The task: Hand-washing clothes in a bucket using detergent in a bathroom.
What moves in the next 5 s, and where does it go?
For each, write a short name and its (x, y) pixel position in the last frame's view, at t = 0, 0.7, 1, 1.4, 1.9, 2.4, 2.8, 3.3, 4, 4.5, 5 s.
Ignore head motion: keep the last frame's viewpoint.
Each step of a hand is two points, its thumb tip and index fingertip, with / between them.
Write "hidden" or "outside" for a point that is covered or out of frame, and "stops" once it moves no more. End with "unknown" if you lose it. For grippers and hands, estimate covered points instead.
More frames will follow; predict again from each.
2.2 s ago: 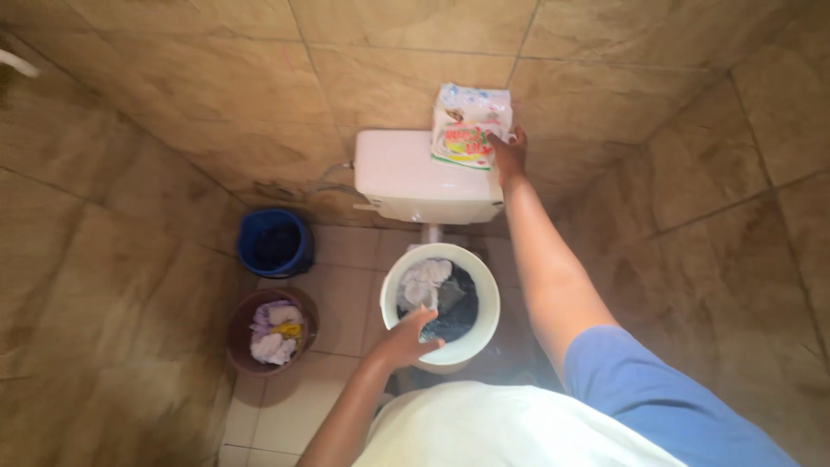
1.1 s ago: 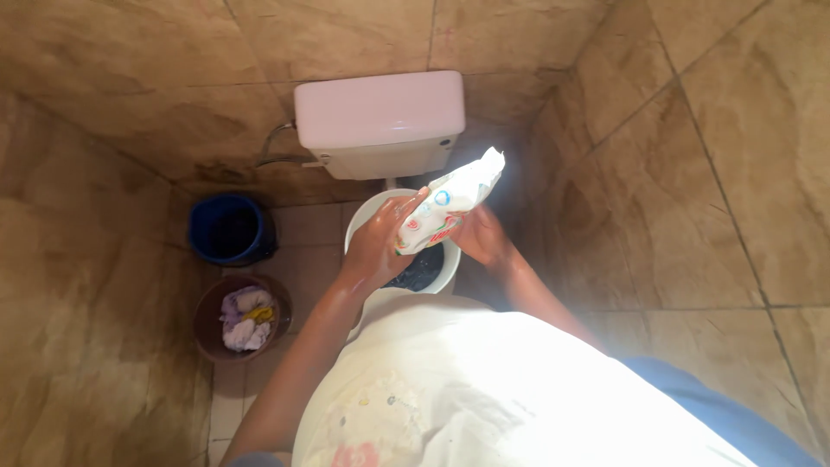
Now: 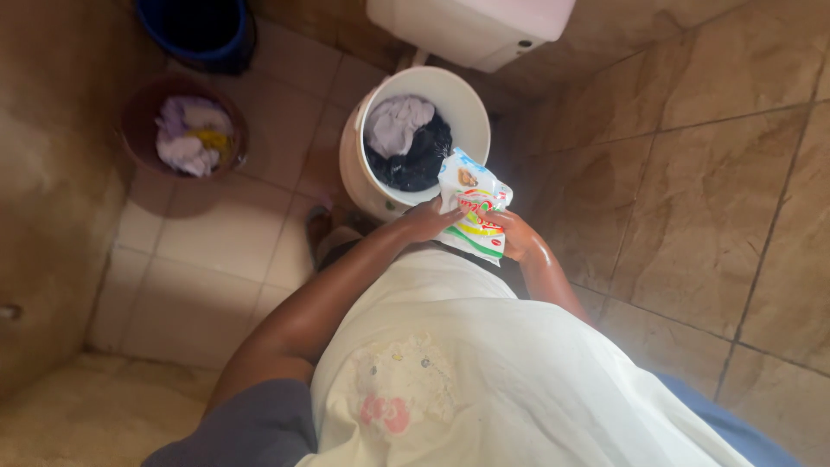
white detergent powder bag: (472, 208) (453, 194) (434, 176) (466, 170) (444, 177) (472, 181) (469, 167) (470, 147) (481, 173) (482, 115) (507, 57)
left hand: (466, 211)/(453, 196) (436, 192)/(434, 197) (421, 179)/(420, 184) (446, 163)/(441, 179) (430, 188)/(430, 190) (424, 179)/(416, 168) (415, 178)/(411, 170) (407, 171)/(404, 165) (397, 167)/(397, 160) (386, 161)/(385, 152) (412, 98)/(412, 90)
right hand: (484, 211)/(471, 207) (465, 187)/(459, 190) (444, 172)/(441, 177) (478, 165)/(471, 170) (453, 173)/(448, 181) (485, 173)/(482, 183) (483, 165)/(477, 171) (482, 140)/(480, 149) (489, 166)/(491, 178) (491, 133)/(485, 135) (530, 69)/(521, 63)

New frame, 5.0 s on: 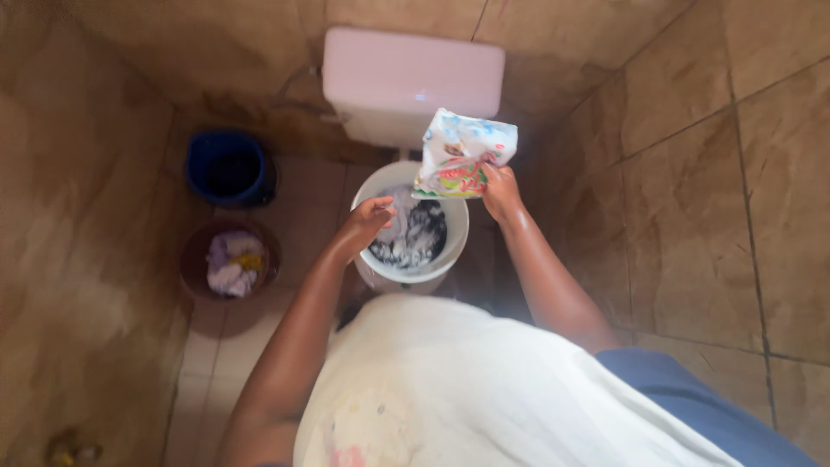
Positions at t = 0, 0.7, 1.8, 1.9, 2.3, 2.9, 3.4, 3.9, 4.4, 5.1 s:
white detergent powder bag: (463, 156) (437, 19) hidden hidden hidden hidden hidden hidden hidden hidden
dark navy garment: (419, 239) (419, 239) (406, 255) (405, 250) (404, 214) (413, 237) (406, 227) (409, 233) (410, 253) (377, 215)
pale lavender garment: (396, 214) (396, 214) (396, 214) (396, 214) (396, 214) hidden hidden hidden (417, 230) (421, 248)
left hand: (391, 214)/(392, 204) (368, 199)/(367, 194) (364, 221)/(373, 211) (366, 223)/(372, 211) (395, 217)/(402, 223) (408, 229)/(414, 232) (396, 225)/(409, 228) (373, 205)/(404, 215) (399, 239)/(402, 242) (406, 197)/(415, 212)
right hand: (485, 160)/(476, 156) (447, 104)/(455, 92) (416, 249)/(415, 237) (416, 251)/(412, 231) (405, 244)/(420, 240) (421, 216)/(414, 219) (425, 200)/(417, 214) (419, 223)/(418, 220) (429, 216)/(418, 232) (433, 210)/(420, 214)

